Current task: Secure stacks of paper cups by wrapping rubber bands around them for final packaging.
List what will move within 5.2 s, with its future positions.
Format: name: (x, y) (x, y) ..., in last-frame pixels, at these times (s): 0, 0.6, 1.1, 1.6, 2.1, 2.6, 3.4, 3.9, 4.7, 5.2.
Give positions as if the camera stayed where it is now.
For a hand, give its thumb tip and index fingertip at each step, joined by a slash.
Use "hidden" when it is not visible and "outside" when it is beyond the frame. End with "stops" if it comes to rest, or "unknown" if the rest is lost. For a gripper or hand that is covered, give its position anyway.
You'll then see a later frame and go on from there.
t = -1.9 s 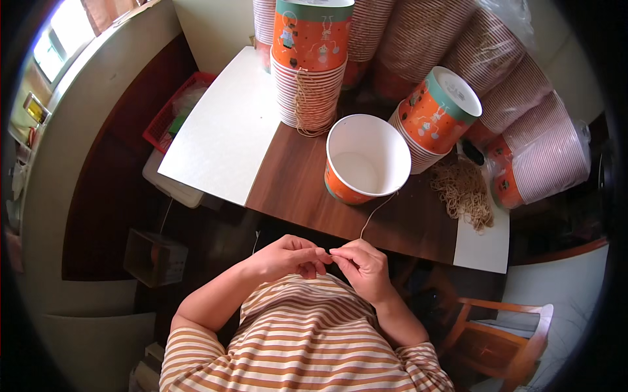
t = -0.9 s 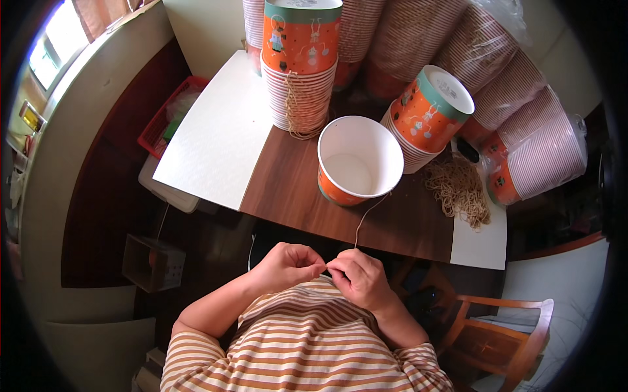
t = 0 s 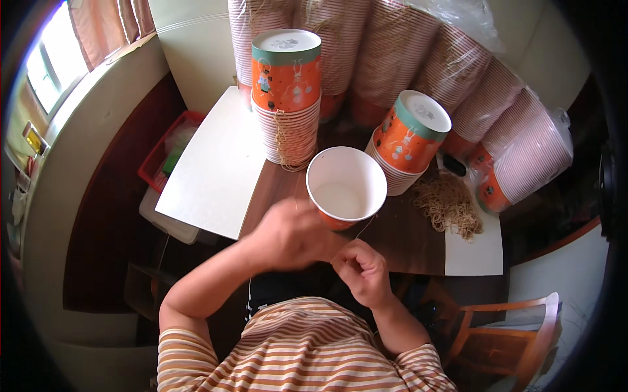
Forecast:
orange paper bucket with teal band: (345, 188) (351, 210) (350, 214) (351, 214) (351, 214) (351, 213) (351, 214) (347, 215) (341, 220) (345, 220)
thin tan string: (361, 231) (365, 217) (316, 206) (314, 204) (313, 205) (313, 205) (319, 228) (337, 247) (319, 243) (321, 249)
left hand: (322, 245)/(321, 231) (317, 210)/(316, 200) (302, 212)/(303, 208) (304, 212)/(305, 207) (304, 213)/(306, 208) (304, 213)/(305, 207) (306, 237)/(306, 241) (308, 253)/(311, 255) (312, 250)/(314, 249) (312, 254)/(312, 250)
right hand: (335, 263)/(339, 263) (348, 219)/(349, 218) (322, 205)/(323, 206) (320, 203)/(323, 204) (320, 205)/(322, 205) (319, 204)/(324, 206) (333, 255)/(332, 228) (350, 250)/(351, 242) (341, 230)/(344, 225) (332, 252)/(335, 249)

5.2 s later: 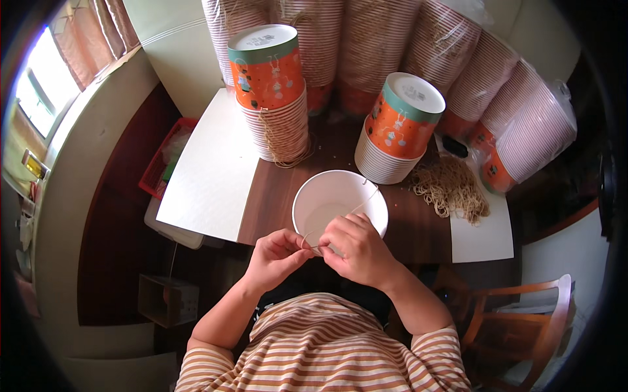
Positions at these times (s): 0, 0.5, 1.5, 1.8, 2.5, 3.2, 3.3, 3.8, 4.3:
orange paper bucket with teal band: (339, 214) (332, 212) (289, 206) (284, 205) (285, 206) (286, 206) (286, 205) (286, 197) (284, 198)
thin tan string: (316, 246) (307, 254) (290, 214) (287, 215) (291, 215) (289, 219) (289, 219) (284, 220) (281, 221)
left hand: (308, 251)/(308, 247) (301, 257)/(299, 255) (300, 256)/(293, 254) (298, 256)/(294, 254) (297, 258)/(296, 253) (291, 263)/(291, 263) (291, 261)/(291, 261) (291, 262)/(294, 262) (289, 266)/(289, 259)
right hand: (327, 247)/(330, 245) (323, 268)/(322, 263) (305, 252)/(299, 249) (307, 250)/(300, 246) (305, 253)/(300, 248) (300, 251)/(300, 249) (300, 249)/(304, 249) (311, 243)/(308, 241) (301, 256)/(299, 254)

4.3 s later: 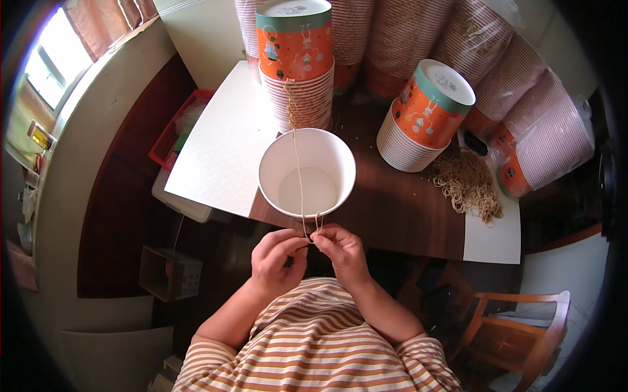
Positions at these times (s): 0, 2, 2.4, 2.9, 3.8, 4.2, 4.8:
orange paper bucket with teal band: (306, 174) (303, 177) (304, 170) (304, 166) (343, 200) (364, 182) (366, 191)
thin tan string: (301, 199) (271, 196) (278, 191) (285, 187) (285, 187) (349, 241) (347, 225)
left hand: (304, 248)/(305, 240) (311, 249)/(312, 245) (310, 245)/(312, 241) (278, 202)/(263, 183) (314, 223)/(318, 188) (339, 260)/(343, 254) (335, 199)/(329, 192)
right hand: (317, 237)/(314, 235) (321, 221)/(314, 220) (317, 213)/(310, 215) (344, 202)/(339, 202) (391, 225)/(393, 219) (398, 229)/(404, 227) (378, 239)/(391, 233)

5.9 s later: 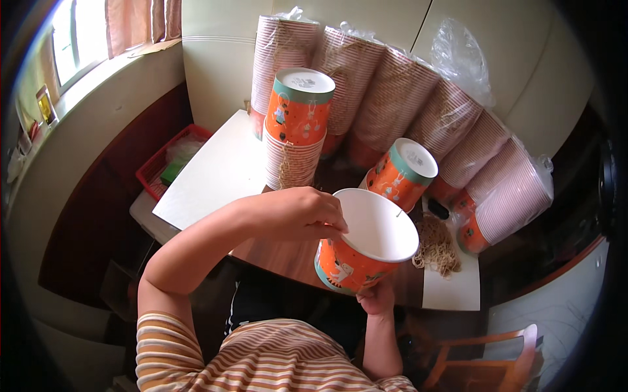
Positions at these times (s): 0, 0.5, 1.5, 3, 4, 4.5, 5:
orange paper bucket with teal band: (365, 242) (358, 246) (385, 161) (300, 102) stops
left hand: (336, 233)/(348, 225) (330, 245)/(335, 235) (278, 195)/(285, 170) (282, 192)/(278, 182) stops
right hand: (378, 267)/(372, 260) (371, 271)/(365, 265) (428, 207)/(424, 204) (322, 94)/(327, 83) (320, 99)/(323, 89) (315, 109)/(321, 103) (297, 156)/(303, 155)

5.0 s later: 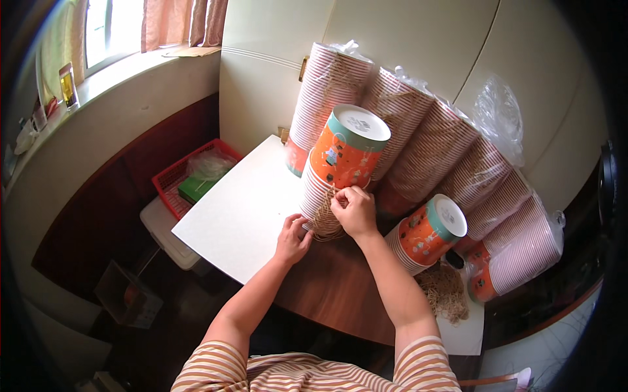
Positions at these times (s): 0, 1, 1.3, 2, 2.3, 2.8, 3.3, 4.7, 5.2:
orange paper bucket with teal band: (433, 229) (434, 231) (428, 230) (483, 197) (394, 265) (356, 287) (354, 288) (366, 292) (366, 292)
thin tan string: hidden hidden hidden hidden hidden hidden hidden (423, 331) (399, 328)
right hand: (335, 199)/(342, 200) (438, 233)/(450, 223) (442, 225)/(449, 219) (506, 235)/(508, 236) (416, 305)/(415, 298) (382, 321)/(380, 319) (419, 286)/(420, 281) (449, 320)/(441, 323) (435, 316)/(439, 318)

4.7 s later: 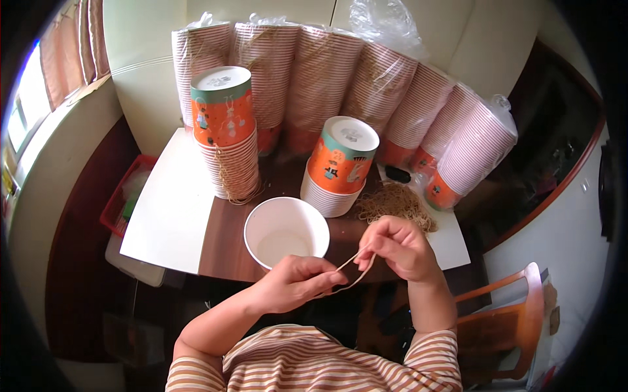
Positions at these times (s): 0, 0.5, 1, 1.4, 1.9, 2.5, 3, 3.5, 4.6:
thin tan string: (353, 261) (337, 265) (352, 267) (309, 287) (348, 269) (346, 268) (347, 261) (331, 264) (260, 219)
left hand: (334, 276)/(343, 277) (292, 288)/(297, 298) (313, 290)/(317, 302) (296, 283)/(309, 293) (306, 301)/(308, 306) (305, 308)/(305, 303) (288, 298)/(289, 287) (243, 223)/(244, 217) (249, 221)/(254, 214)
right hand: (376, 240)/(370, 246) (378, 239)/(385, 240) (307, 303)/(301, 276) (314, 286)/(311, 281) (312, 303)/(305, 281) (313, 303)/(314, 297) (303, 289)/(302, 282) (271, 223)/(274, 224) (265, 218)/(265, 219)

